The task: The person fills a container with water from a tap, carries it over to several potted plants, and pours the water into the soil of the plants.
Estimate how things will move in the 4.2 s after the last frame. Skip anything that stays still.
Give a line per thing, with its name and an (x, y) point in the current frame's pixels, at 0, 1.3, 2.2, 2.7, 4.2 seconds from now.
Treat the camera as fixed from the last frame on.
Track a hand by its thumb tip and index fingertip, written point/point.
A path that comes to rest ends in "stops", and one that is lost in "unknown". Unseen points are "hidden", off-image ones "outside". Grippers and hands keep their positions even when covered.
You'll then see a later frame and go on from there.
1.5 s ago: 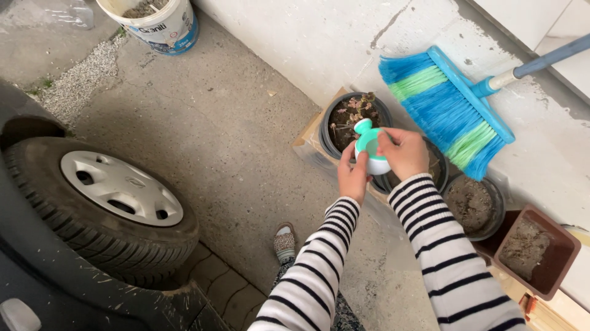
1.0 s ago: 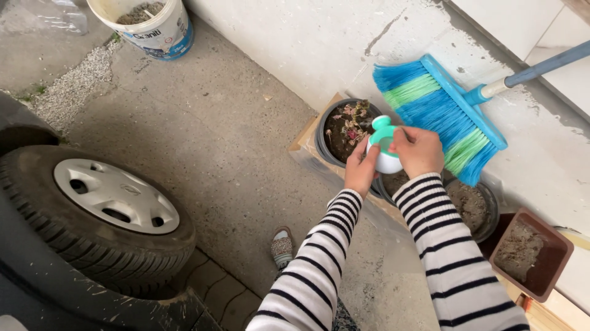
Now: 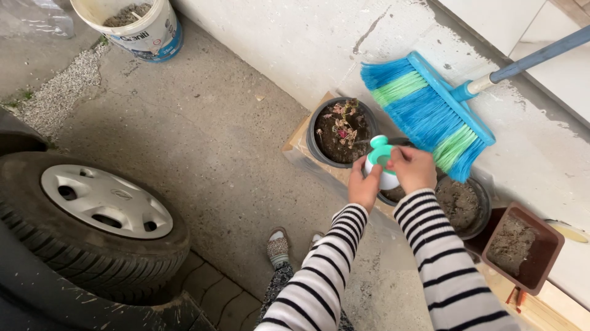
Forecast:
white watering can cup: (383, 175) (366, 148) (369, 165) (378, 162) (454, 229)
green watering can lid with spout: (383, 155) (363, 127) (372, 144) (376, 138) (463, 218)
left hand: (380, 164)/(368, 158) (362, 138)/(348, 133) (363, 155)/(355, 142) (372, 150)/(359, 143) (457, 227)/(432, 206)
right hand: (390, 154)/(390, 151) (369, 121)/(370, 118) (380, 143)/(382, 139) (384, 134)/(384, 130) (480, 230)/(478, 215)

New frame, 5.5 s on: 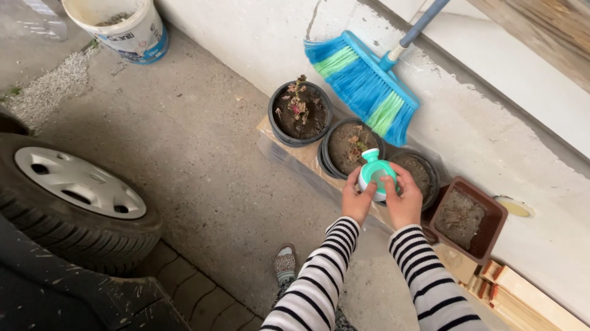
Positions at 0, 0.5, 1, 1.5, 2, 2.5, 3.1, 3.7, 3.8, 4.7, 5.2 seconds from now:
white watering can cup: (374, 185) (371, 177) (366, 162) (370, 168) (385, 182) (376, 180) (390, 182) (393, 170) (388, 177) (364, 141) (380, 157)
green watering can lid with spout: (377, 173) (371, 161) (364, 144) (370, 150) (384, 163) (372, 162) (389, 164) (391, 154) (387, 159) (365, 123) (376, 143)
left hand: (373, 180)/(360, 167) (369, 169)/(356, 163) (361, 157)/(350, 153) (361, 163)/(354, 159) (375, 177)/(368, 172) (364, 176)/(360, 170) (384, 174)/(375, 171) (392, 165)/(376, 162) (385, 167)/(371, 166) (363, 145)/(348, 135) (385, 163)/(363, 155)
right hand: (385, 178)/(388, 165) (378, 159)/(381, 153) (371, 142)/(373, 137) (376, 148)/(380, 144) (391, 162)/(393, 157) (381, 159)/(383, 154) (398, 164)/(400, 158) (402, 154)/(404, 150) (396, 162)/(397, 156) (372, 123)/(377, 116) (384, 142)/(380, 133)

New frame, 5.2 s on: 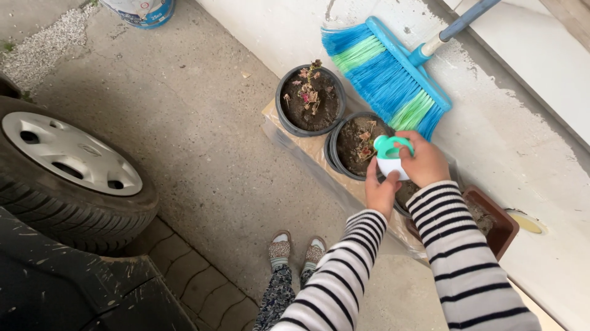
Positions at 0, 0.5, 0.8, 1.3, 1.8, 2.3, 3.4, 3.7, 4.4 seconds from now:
white watering can cup: (394, 164) (401, 165) (407, 160) (403, 170) (394, 173) (397, 176) (391, 169) (390, 166) (391, 178)
green watering can lid with spout: (392, 147) (400, 152) (405, 149) (402, 160) (400, 162) (401, 164) (391, 154) (391, 151) (393, 163)
left hand: (398, 171)/(375, 158) (408, 184)/(382, 165) (408, 187)/(392, 161) (387, 178)/(384, 168) (355, 174)/(341, 172) (348, 176)/(328, 166) (381, 188)/(379, 184) (381, 194)/(377, 181) (378, 204)/(373, 182)
right hand: (402, 148)/(397, 137) (390, 167)/(409, 147) (392, 169)/(417, 147) (382, 176)/(406, 175) (379, 173)/(401, 170) (383, 181)/(404, 180) (382, 165)/(406, 162) (382, 166)/(404, 156) (383, 172)/(406, 173)

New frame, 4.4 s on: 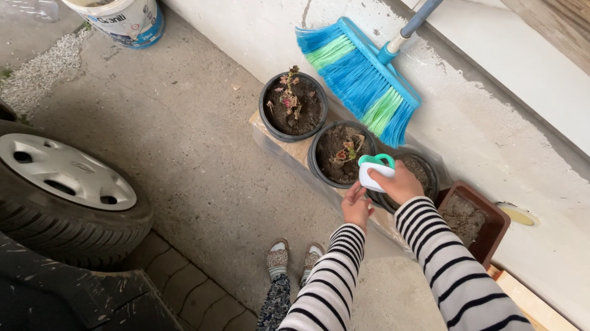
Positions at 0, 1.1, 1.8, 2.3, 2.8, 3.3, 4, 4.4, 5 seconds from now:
white watering can cup: (375, 177) (364, 182) (357, 178) (259, 134) (127, 85) outside outside outside outside
green watering can lid with spout: (376, 162) (359, 169) (355, 168) (254, 122) (116, 65) outside outside outside outside
left hand: (366, 204)/(360, 182) (345, 180)/(344, 179) (346, 174)/(339, 166) (226, 120)/(257, 108) (98, 69)/(138, 61) outside outside outside outside
right hand: (366, 170)/(390, 171) (357, 198)/(373, 184) (363, 194)/(364, 185) (259, 141)/(270, 141) (84, 55)/(119, 58) outside outside outside outside

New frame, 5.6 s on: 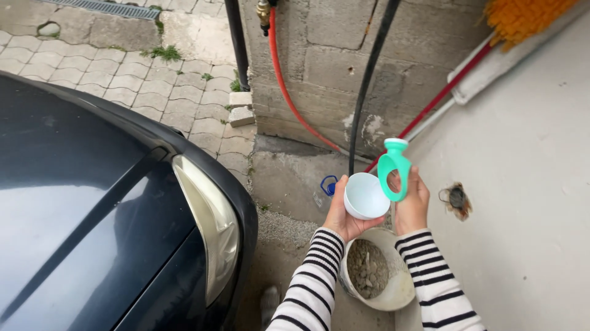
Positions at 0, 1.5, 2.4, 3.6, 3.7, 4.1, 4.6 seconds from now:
white watering can cup: (366, 196) (287, 79) (282, 72) (273, 53) (273, 51) (272, 47) (271, 46)
green watering can lid with spout: (394, 172) (309, 73) (295, 64) (274, 39) (272, 36) (268, 32) (266, 30)
left hand: (345, 175)/(370, 185) (266, 67)/(289, 72) (267, 57)/(284, 66) (256, 45)/(271, 51) (255, 42)/(271, 49) (253, 41)/(270, 45) (251, 41)/(270, 43)
right hand: (416, 165)/(396, 176) (307, 68)/(306, 76) (302, 71)/(301, 77) outside outside outside outside

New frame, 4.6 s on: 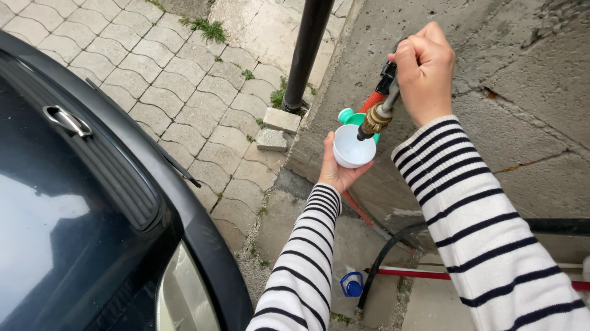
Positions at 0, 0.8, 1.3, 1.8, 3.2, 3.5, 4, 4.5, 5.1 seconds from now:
right hand: (402, 40)/(401, 71) (406, 44)/(393, 68) (405, 41)/(404, 71) (404, 41)/(403, 70) (402, 45)/(389, 67) (403, 47)/(388, 70) (415, 50)/(397, 64) (415, 62)/(400, 58) (405, 44)/(408, 54)

